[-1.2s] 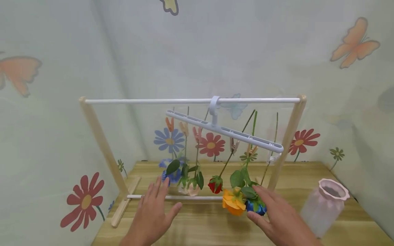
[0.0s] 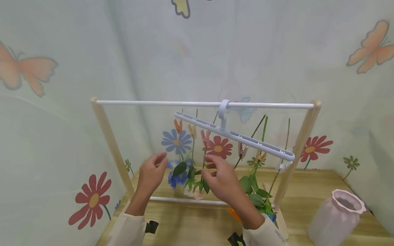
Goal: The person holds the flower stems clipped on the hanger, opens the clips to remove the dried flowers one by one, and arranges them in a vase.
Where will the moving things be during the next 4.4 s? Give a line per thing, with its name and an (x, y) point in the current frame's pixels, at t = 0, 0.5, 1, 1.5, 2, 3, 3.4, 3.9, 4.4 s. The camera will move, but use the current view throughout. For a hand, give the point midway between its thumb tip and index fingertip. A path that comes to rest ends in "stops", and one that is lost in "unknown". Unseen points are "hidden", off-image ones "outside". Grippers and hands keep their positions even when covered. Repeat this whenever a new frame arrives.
blue iris flower: (178, 175) (178, 175) (177, 178) (179, 182) (178, 185) (172, 189) (174, 190) stops
orange clip: (179, 126) (179, 126) (179, 126) (177, 129) (174, 131) (173, 137) (175, 137) stops
left hand: (165, 154) (172, 142) (176, 141) (175, 144) (172, 146) (173, 152) (173, 152) (173, 153) (171, 154)
right hand: (199, 163) (181, 144) (177, 137) (172, 135) (170, 133) stops

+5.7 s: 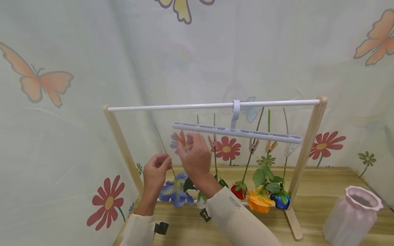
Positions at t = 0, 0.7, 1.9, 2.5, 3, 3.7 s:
blue iris flower: (177, 189) (152, 184) (166, 176) (179, 149) (217, 136) (351, 116)
left hand: (167, 157) (181, 157) (208, 169) (210, 170) (202, 157) (201, 142)
right hand: (180, 138) (198, 146) (208, 169) (221, 165) (250, 164) (328, 160)

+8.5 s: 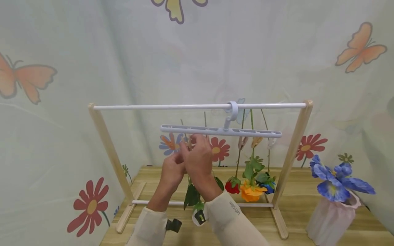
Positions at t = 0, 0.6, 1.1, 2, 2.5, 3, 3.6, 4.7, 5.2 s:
white rose: (194, 196) (196, 198) (196, 200) (184, 211) (182, 214) (177, 206) (155, 194) (169, 162) (191, 147)
pale yellow clip: (188, 143) (189, 144) (189, 145) (190, 145) (188, 141) (195, 134) stops
left hand: (188, 156) (189, 157) (189, 161) (191, 173) (190, 179) (189, 177) (195, 176) (197, 171) (190, 164)
right hand: (183, 139) (184, 140) (183, 142) (185, 142) (187, 145) (198, 153) (196, 174) (210, 174) (225, 168)

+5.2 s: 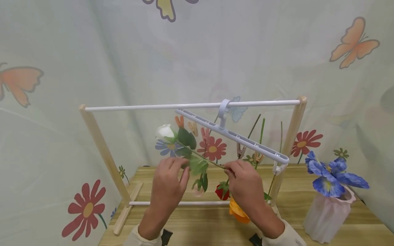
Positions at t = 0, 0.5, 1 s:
white rose: (187, 147) (211, 131) (239, 128)
left hand: (185, 164) (189, 159) (196, 152)
right hand: (221, 168) (238, 167) (255, 168)

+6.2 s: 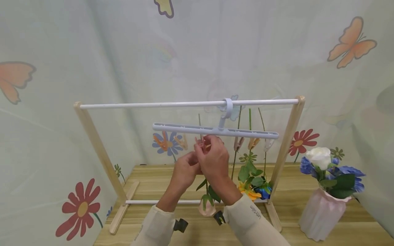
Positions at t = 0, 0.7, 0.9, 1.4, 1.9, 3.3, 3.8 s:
pale peach rose: (207, 193) (209, 195) (209, 195) (208, 197) (204, 199) (179, 202) (162, 198)
left hand: (202, 159) (202, 158) (202, 159) (203, 161) (204, 167) (199, 183) (200, 180)
right hand: (196, 140) (197, 139) (197, 140) (197, 140) (196, 141) (207, 175) (208, 178)

